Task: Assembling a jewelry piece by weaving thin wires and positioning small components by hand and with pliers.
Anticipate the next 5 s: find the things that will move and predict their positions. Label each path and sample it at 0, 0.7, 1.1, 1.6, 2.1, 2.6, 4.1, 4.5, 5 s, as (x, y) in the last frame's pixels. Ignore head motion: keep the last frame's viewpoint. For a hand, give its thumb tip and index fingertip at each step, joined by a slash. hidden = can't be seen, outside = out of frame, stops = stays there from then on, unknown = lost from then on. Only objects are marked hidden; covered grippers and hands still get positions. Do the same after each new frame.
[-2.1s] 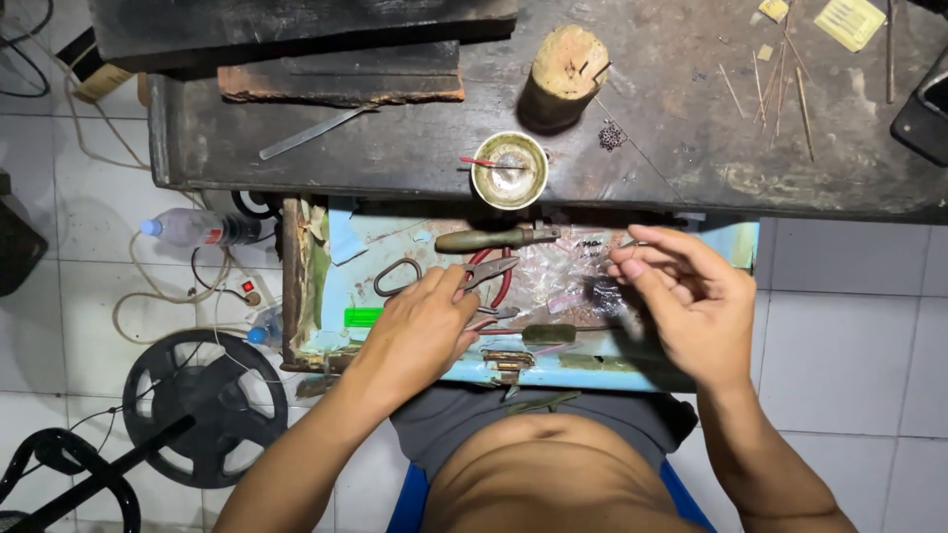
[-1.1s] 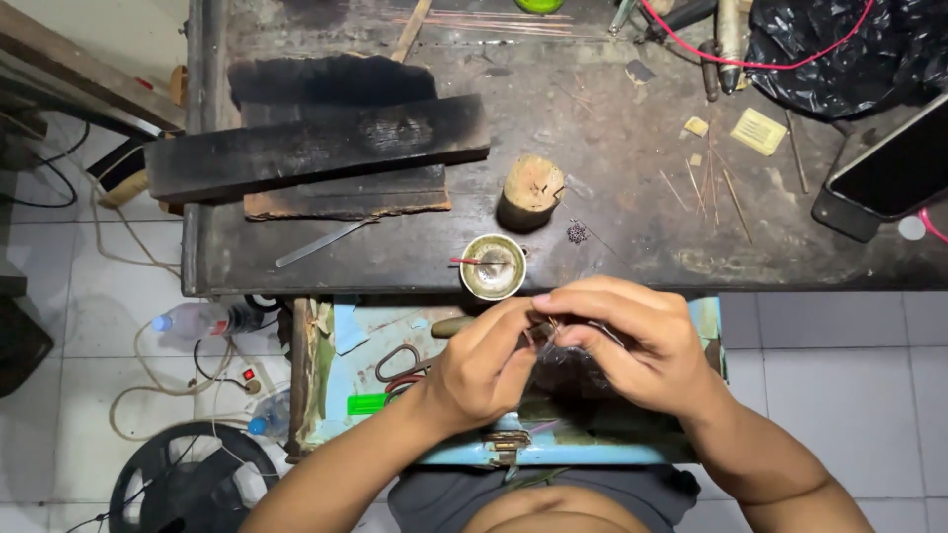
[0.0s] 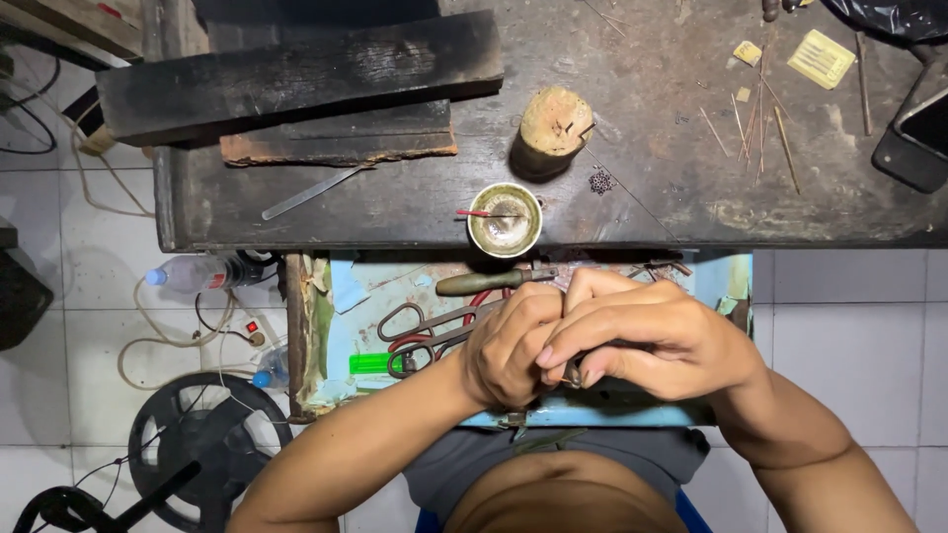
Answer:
small red-handled pliers: (570, 370) (566, 374) (567, 378) (568, 378) (568, 373) (568, 376) (576, 378) (599, 323) (607, 289)
short bent copper wire: (563, 381) (552, 386) (555, 392) (556, 389) (553, 383) (554, 387) (565, 387) (587, 351) (597, 314)
left hand: (563, 375)/(571, 323) (559, 376)/(568, 335) (573, 378)/(561, 353) (574, 386)/(571, 348) (566, 377)/(567, 341) (579, 362)/(566, 340) (594, 374)/(571, 342) (638, 336)/(598, 283) (623, 285)/(616, 250)
right hand: (578, 371)/(544, 366) (563, 378)/(535, 367) (568, 383)/(533, 381) (573, 378)/(533, 380) (572, 372)/(532, 373) (566, 381)/(531, 368) (567, 378)/(546, 370) (615, 361)/(605, 332) (620, 330)/(634, 305)

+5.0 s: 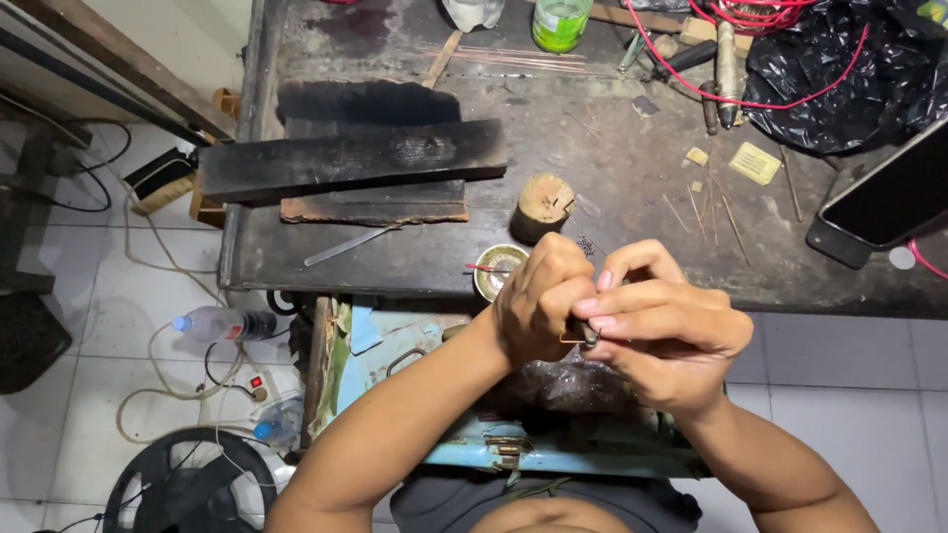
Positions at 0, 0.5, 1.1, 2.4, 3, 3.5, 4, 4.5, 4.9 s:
small red-handled pliers: (585, 332) (597, 364) hidden hidden (529, 394) stops
short bent copper wire: (572, 341) (582, 362) hidden hidden (525, 228) (534, 275) (550, 281) stops
dark woven wire ornament: (584, 246) (584, 246) (584, 246) (584, 246) (585, 241) (558, 274) (562, 282) stops
left hand: (593, 320)/(588, 294) (599, 359)/(589, 331) (547, 349)/(558, 343) (515, 325)/(523, 331) (519, 230)/(524, 239) (525, 268)/(529, 283) (536, 279)/(541, 292) stops
right hand: (588, 350)/(598, 331) (604, 364)/(576, 345) (590, 354)/(563, 334) (523, 515)/(473, 373) (580, 246)/(586, 223) (566, 286)/(571, 258) (570, 292)/(572, 276) stops

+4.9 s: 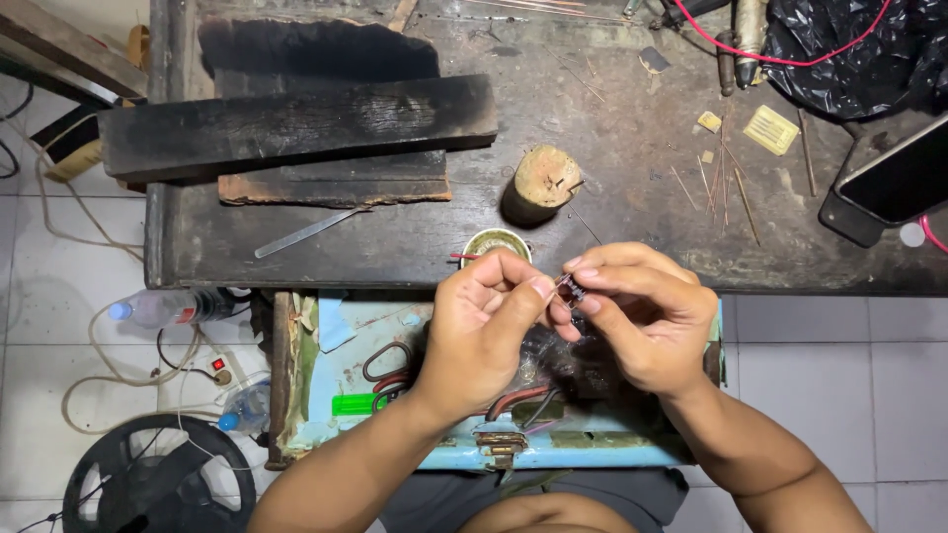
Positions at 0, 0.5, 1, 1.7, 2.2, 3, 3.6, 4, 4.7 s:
short bent copper wire: (561, 284) (564, 293) (572, 309) (579, 315) (583, 313) (585, 312) (580, 305) (578, 315) hidden
dark woven wire ornament: (572, 289) (573, 299) (583, 315) (595, 312) (603, 309) (604, 311) (604, 303) (603, 306) (600, 309)
left hand: (548, 281)/(553, 294) (551, 285)/(554, 296) (567, 305)/(567, 315) (577, 324)/(574, 289) (583, 316)/(581, 304) (585, 315)/(578, 306) (591, 320)/(578, 280) (590, 331)/(580, 303) (574, 314)/(578, 308)
right hand: (578, 296)/(581, 279) (581, 303)/(586, 293) (591, 311)/(602, 315) (609, 302)/(611, 300) (609, 303)/(606, 297) (605, 305)/(603, 301) (609, 310)/(605, 289) (611, 318)/(603, 294) (597, 335)/(610, 313)

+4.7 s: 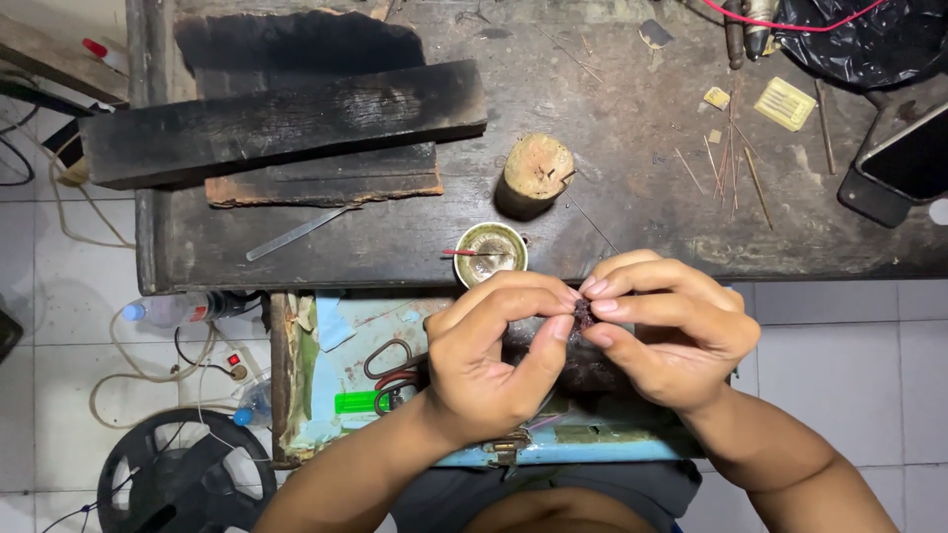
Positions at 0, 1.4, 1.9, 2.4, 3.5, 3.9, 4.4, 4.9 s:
dark woven wire ornament: (584, 312) (586, 295) stops
left hand: (562, 314)/(566, 308) (579, 302)/(577, 282) (570, 294)/(567, 286) stops
right hand: (590, 333)/(603, 311) (580, 317)/(599, 287) (570, 312)/(608, 281) (568, 314)/(605, 284) (567, 315)/(603, 288) (575, 317)/(626, 263) (566, 317)/(601, 286) (567, 315)/(601, 287)

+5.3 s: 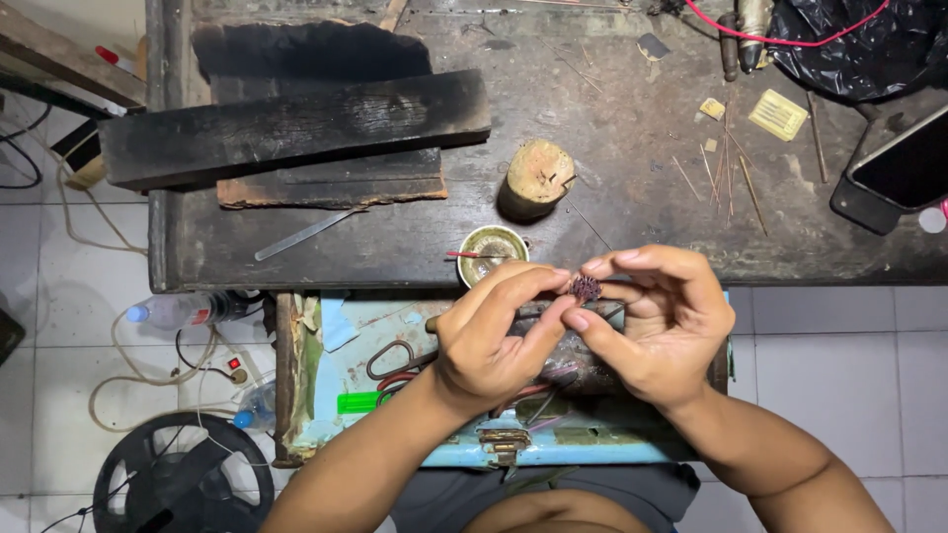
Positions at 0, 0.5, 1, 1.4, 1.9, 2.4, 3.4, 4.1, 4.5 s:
dark woven wire ornament: (585, 287) (589, 275) (580, 289) (580, 296) (581, 306) (588, 295) (579, 307) (584, 299) (582, 298)
left hand: (571, 291)/(564, 279) (565, 300)/(579, 284) (562, 300)/(565, 286) (563, 302)/(566, 289) (570, 307)/(579, 281) (549, 294)/(584, 274) (556, 303)/(591, 292) (574, 315)/(564, 300) (569, 306)/(565, 301)
right hand: (574, 319)/(625, 262) (585, 316)/(637, 260) (590, 311)/(632, 284) (586, 316)/(629, 293) (566, 326)/(634, 280) (568, 314)/(645, 267) (560, 318)/(627, 284) (586, 320)/(599, 296) (586, 316)/(601, 295)

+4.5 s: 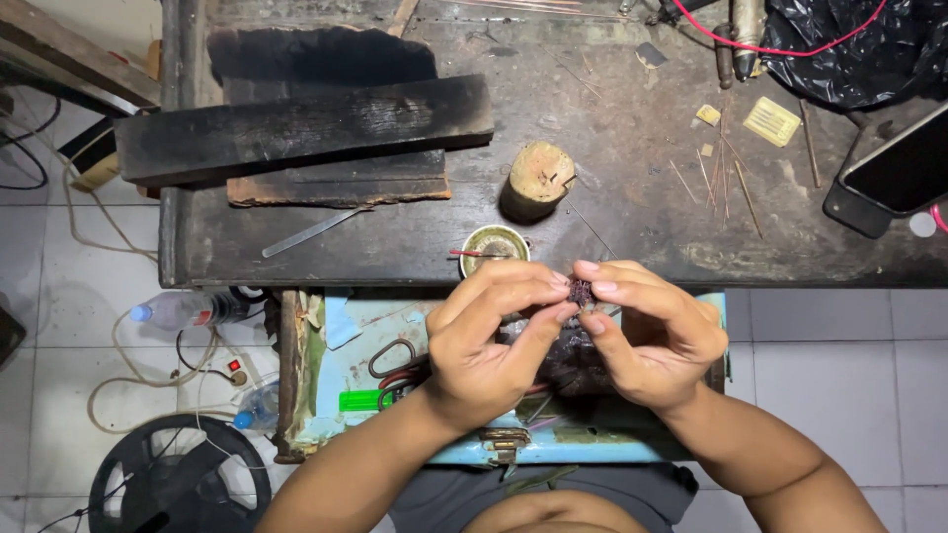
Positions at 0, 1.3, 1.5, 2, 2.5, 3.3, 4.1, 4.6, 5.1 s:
dark woven wire ornament: (581, 292) (575, 284) (575, 280) (574, 284) (572, 285) (578, 273) (580, 292) stops
left hand: (568, 298)/(564, 293) (555, 284)/(559, 280) (554, 280)/(561, 276) (555, 283)/(562, 282) (554, 282)/(560, 285) (557, 287)/(559, 278) (565, 294)/(563, 293) (571, 295)/(571, 283) (573, 297)/(565, 284)
right hand: (584, 311)/(599, 291) (583, 288)/(596, 279) (586, 288)/(598, 279) (581, 289)/(595, 287) (578, 291)/(592, 295) (572, 290)/(593, 269) (595, 309)/(591, 287) (577, 315)/(605, 273) (577, 317)/(605, 282)

